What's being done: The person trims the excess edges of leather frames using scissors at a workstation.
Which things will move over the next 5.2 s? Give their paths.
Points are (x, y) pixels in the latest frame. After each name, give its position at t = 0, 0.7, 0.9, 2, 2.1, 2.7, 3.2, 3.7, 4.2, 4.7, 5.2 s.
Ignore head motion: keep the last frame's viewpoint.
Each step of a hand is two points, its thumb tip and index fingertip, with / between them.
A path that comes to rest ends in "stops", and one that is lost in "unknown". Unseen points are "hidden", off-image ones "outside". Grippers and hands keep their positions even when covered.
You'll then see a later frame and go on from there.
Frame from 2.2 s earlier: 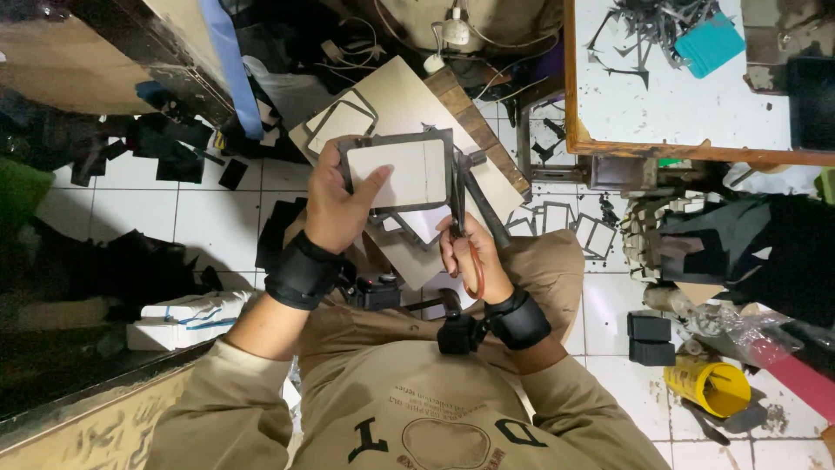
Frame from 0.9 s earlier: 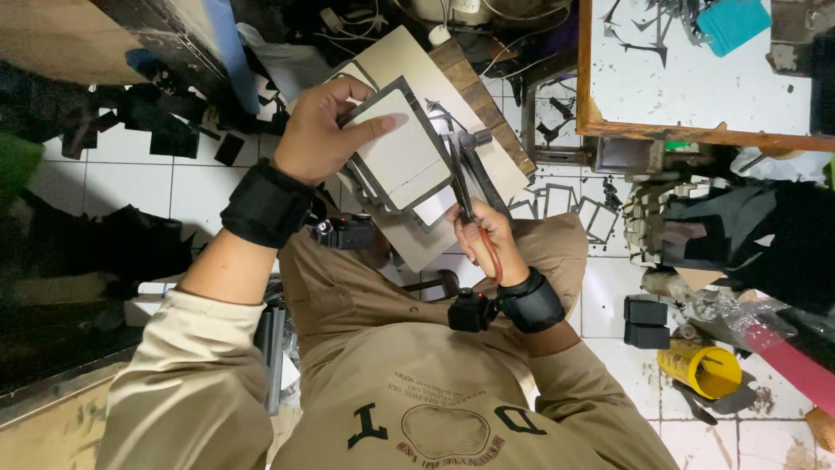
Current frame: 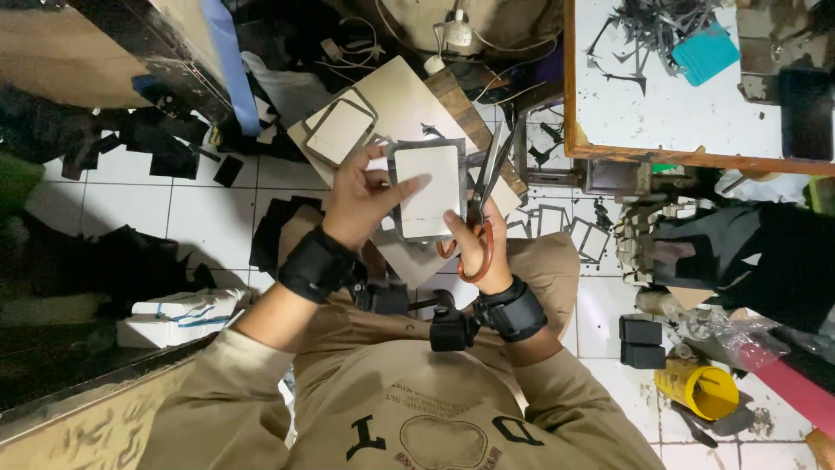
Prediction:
large scissors with reddish-brown handles: (479, 206) (466, 210) (467, 213) (460, 222) (458, 220) (463, 222) (478, 236) (479, 244) (483, 240) (458, 248) (479, 245)
dark leather frame with white card: (428, 189) (422, 199) (423, 201) (395, 213) (397, 216) (393, 221) (391, 217) (388, 215) (329, 120) (336, 124) (336, 124)
left hand: (416, 186)/(403, 156) (407, 193)/(407, 175) (407, 194)/(407, 177) (404, 195)/(419, 171) (408, 198)/(423, 175) (408, 204)/(426, 181) (394, 198)/(406, 179) (392, 196)/(398, 178) (305, 114)/(293, 105) (439, 222)/(444, 213) (448, 171)/(446, 174)
right hand: (447, 216)/(454, 193) (458, 221)/(451, 191) (462, 222)/(451, 197) (461, 229)/(443, 224) (459, 229)/(441, 215) (461, 233)/(442, 216) (472, 253)/(467, 247) (477, 262)/(468, 259) (487, 246)/(469, 252) (470, 255)/(447, 259) (503, 251)/(459, 257)

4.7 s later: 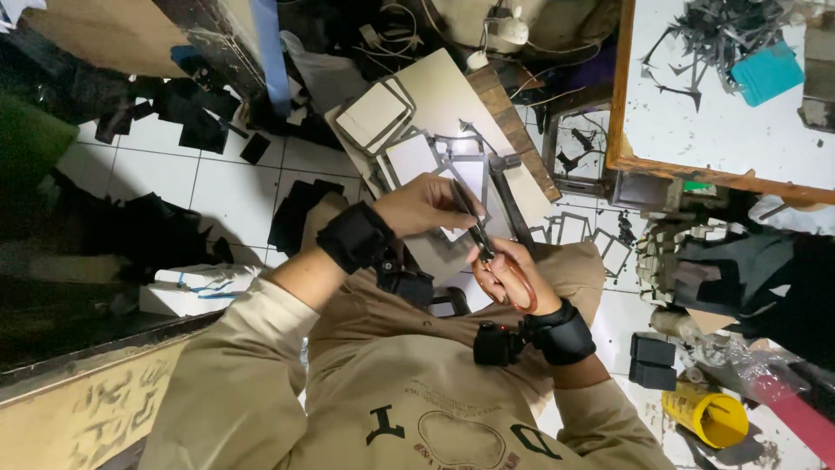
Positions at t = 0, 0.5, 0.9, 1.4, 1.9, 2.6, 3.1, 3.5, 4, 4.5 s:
large scissors with reddish-brown handles: (485, 248) (507, 247) (536, 244) (532, 241) (533, 221) (496, 208) (501, 212) (505, 226) (517, 199) (512, 202)
dark leather frame with white card: (453, 219) (453, 219) (453, 219) (458, 203) (467, 184) (460, 182) (460, 180) (465, 171) (477, 184) (491, 176)
left hand: (468, 221)/(473, 212) (481, 169)/(479, 172) (473, 108)/(470, 71) (440, 211)/(417, 167) (425, 174)/(419, 164) (412, 177)/(409, 161) (412, 174)/(410, 158) (419, 156)/(419, 138) (457, 165)/(434, 125) (460, 205)/(456, 174)
right hand: (498, 257)/(471, 259) (534, 256)/(485, 257) (555, 247)/(510, 250) (551, 245)/(510, 246) (535, 231)/(506, 222) (488, 222)/(492, 186) (496, 223)/(483, 192) (507, 240)/(483, 231) (492, 207)/(496, 196) (511, 209)/(492, 196)

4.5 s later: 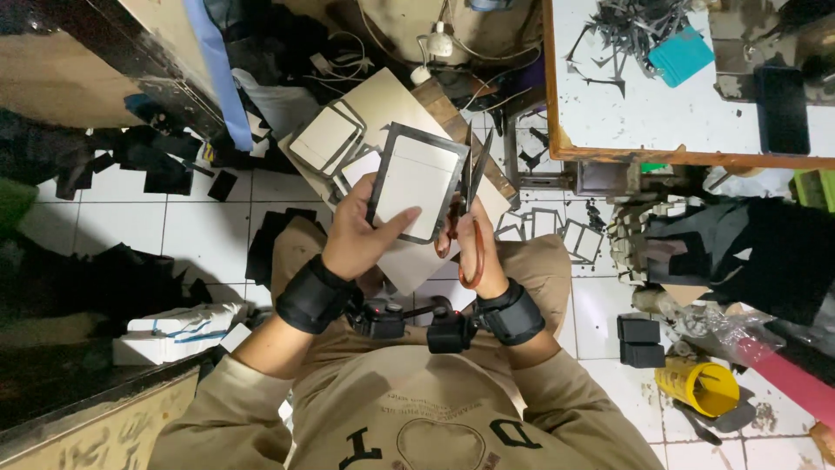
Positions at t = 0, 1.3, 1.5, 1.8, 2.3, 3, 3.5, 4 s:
large scissors with reddish-brown handles: (466, 205) (468, 227) (466, 229) (458, 235) (453, 244) (458, 215) (453, 227) (458, 220)
dark leather frame with white card: (417, 184) (394, 175) (387, 171) (380, 167) (370, 160) (404, 185) (391, 183) (392, 195)
left hand: (415, 214)/(407, 185) (381, 190)/(368, 156) (371, 176)/(351, 137) (379, 168)/(360, 138) (373, 162)/(350, 135) (395, 187)/(379, 155) (382, 183)/(368, 152) (385, 197)/(379, 159)
right hand: (465, 212)/(448, 201) (470, 235)/(447, 226) (466, 237)/(444, 234) (455, 241)/(437, 239) (466, 260)/(431, 244) (452, 222)/(437, 208) (458, 238)/(429, 223) (460, 231)/(433, 209)

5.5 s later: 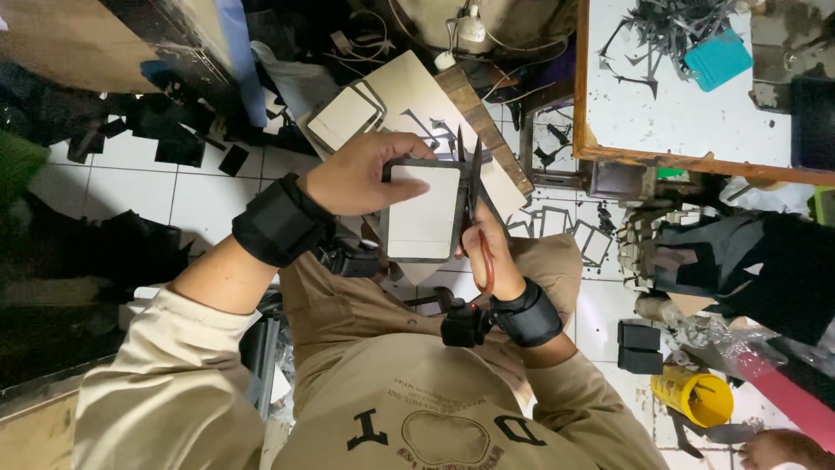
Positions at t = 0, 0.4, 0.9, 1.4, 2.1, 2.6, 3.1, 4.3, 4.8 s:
large scissors with reddish-brown handles: (471, 209) (470, 211) (475, 218) (484, 233) (485, 223) (460, 227) (500, 227) (512, 265) (486, 237)
dark leather frame with white card: (423, 211) (422, 213) (418, 221) (409, 229) (344, 115) stops
left hand: (425, 191)/(432, 169) (424, 193)/(432, 171) (421, 199)/(432, 182) (413, 210)/(422, 187) (332, 122)/(292, 97) (450, 195)/(449, 193) (439, 112)/(439, 96) (379, 155)/(376, 146) (397, 180)/(385, 140)
right hand: (467, 226)/(448, 198) (466, 227)/(451, 197) (477, 236)/(455, 223) (485, 250)/(470, 243) (491, 233)/(467, 233) (482, 236)/(441, 237) (527, 234)/(472, 235) (530, 275)/(487, 263) (496, 247)/(463, 242)

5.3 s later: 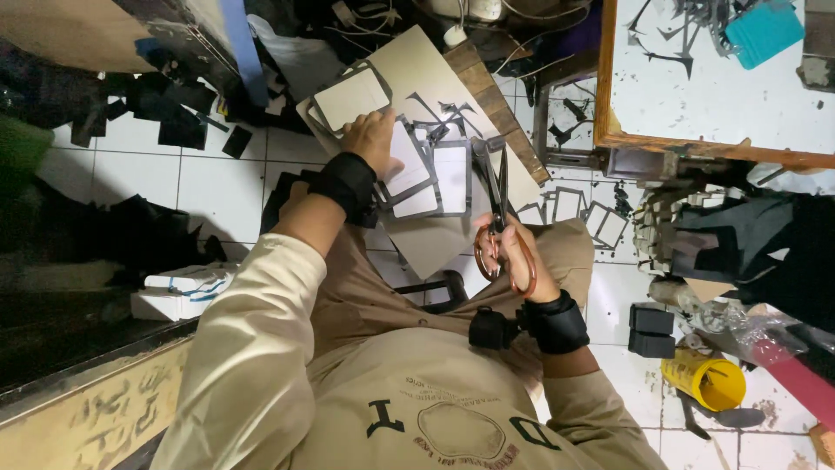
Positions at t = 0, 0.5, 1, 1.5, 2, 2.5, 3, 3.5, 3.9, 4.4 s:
large scissors with reddish-brown handles: (498, 221) (499, 220) (499, 218) (495, 216) (497, 215) (504, 208) (473, 208) (495, 191) stops
dark leather frame with white card: (403, 161) (407, 182) (412, 187) (413, 191) (414, 176) (424, 173) (419, 155) (447, 154) (455, 156) (454, 153)
left hand: (401, 168)/(391, 116) (408, 180)/(398, 136) (411, 194)/(389, 143) (407, 179)/(391, 148) (416, 154)/(406, 151) (402, 153)/(398, 148) (388, 149)/(391, 144) (416, 175)/(408, 163) stops
right hand: (511, 228)/(477, 225) (514, 227)/(478, 225) (513, 226)/(478, 223) (509, 225)/(474, 223) (509, 222)/(474, 220) (510, 205)/(480, 201) (487, 190)/(457, 205) (498, 197)/(476, 177) (493, 196)/(485, 157) (501, 197)/(479, 182)

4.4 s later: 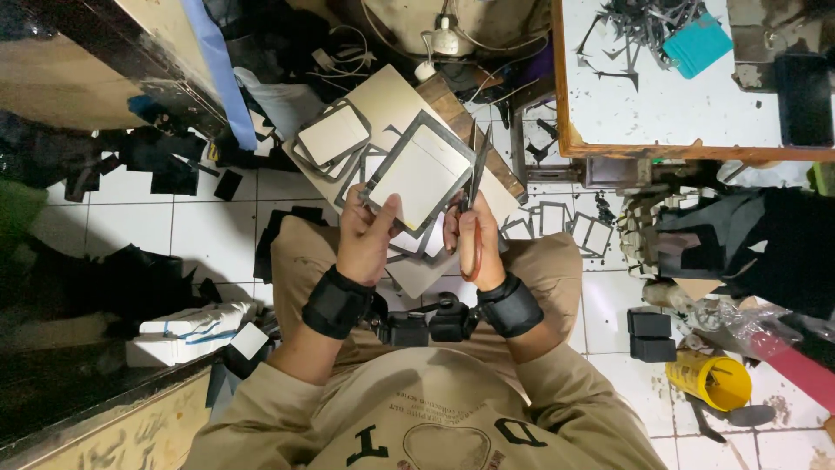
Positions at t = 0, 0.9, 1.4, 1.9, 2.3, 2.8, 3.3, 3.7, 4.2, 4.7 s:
large scissors with reddish-brown handles: (470, 202) (461, 220) (451, 238) (460, 222) (461, 222) (463, 210) (465, 213) (465, 217) (460, 221) (466, 204)
dark leather frame with white card: (421, 172) (398, 164) (390, 159) (407, 179) (408, 180) (412, 194) (408, 194) (395, 174) (390, 164) (416, 182)
left hand: (394, 198)/(387, 186) (374, 169)/(366, 152) (377, 162)/(360, 145) (393, 183)/(378, 162) (392, 184)/(378, 164) (394, 195)/(384, 172) (390, 193)/(383, 171) (380, 169)/(375, 151) (376, 152)/(365, 132) (410, 189)/(390, 159)
right hand: (470, 210)/(450, 198) (461, 232)/(444, 228) (464, 247)/(428, 239) (458, 230)/(438, 220) (460, 231)/(441, 225) (464, 221)/(442, 192) (466, 220)/(446, 203) (469, 229)/(448, 228) (462, 233)/(445, 235) (440, 212)/(439, 199)

